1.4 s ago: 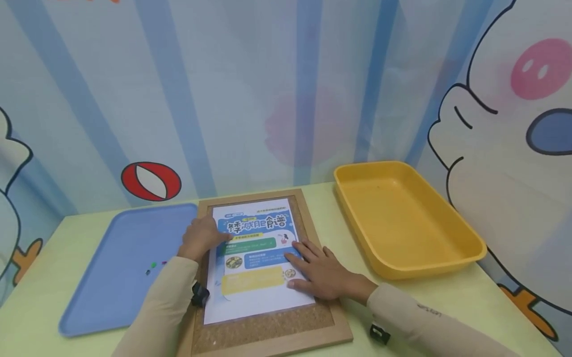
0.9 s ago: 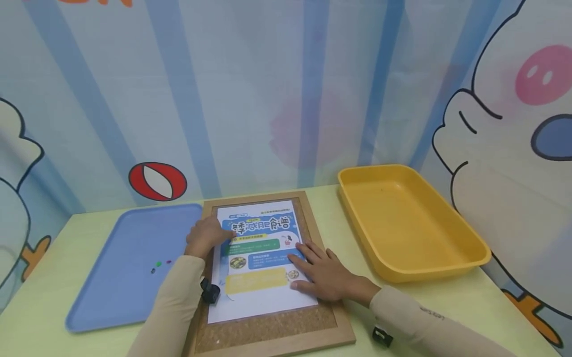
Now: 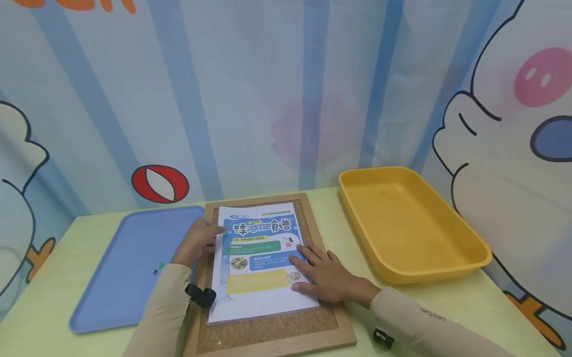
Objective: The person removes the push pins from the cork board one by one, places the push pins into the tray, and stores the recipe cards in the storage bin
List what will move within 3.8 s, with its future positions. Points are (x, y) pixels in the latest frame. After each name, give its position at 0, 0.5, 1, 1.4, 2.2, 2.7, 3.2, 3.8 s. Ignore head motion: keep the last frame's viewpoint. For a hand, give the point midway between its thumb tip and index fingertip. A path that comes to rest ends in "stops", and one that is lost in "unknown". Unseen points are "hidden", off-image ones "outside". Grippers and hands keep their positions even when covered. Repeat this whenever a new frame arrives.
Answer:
stack of laminated recipe cards: (261, 259) (260, 258) (261, 256) (260, 252) (261, 251) (275, 239) (310, 222) (359, 201)
left hand: (224, 225) (223, 231) (223, 229) (221, 227) (219, 226) (231, 223) (265, 215) (310, 199)

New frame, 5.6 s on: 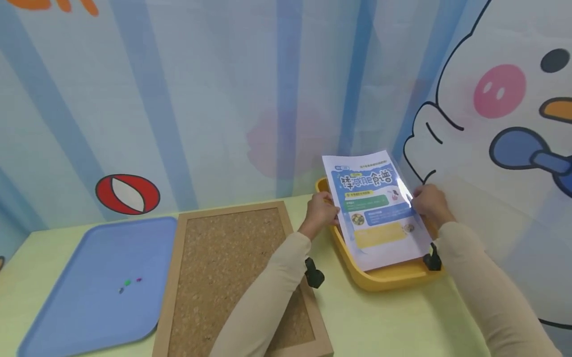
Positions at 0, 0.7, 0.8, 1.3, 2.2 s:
stack of laminated recipe cards: (374, 206) (372, 219) (372, 219) (370, 220) (367, 220)
left hand: (333, 205) (333, 212) (332, 211) (331, 208) (308, 201)
right hand: (404, 199) (390, 215) (389, 216) (391, 215) (360, 205)

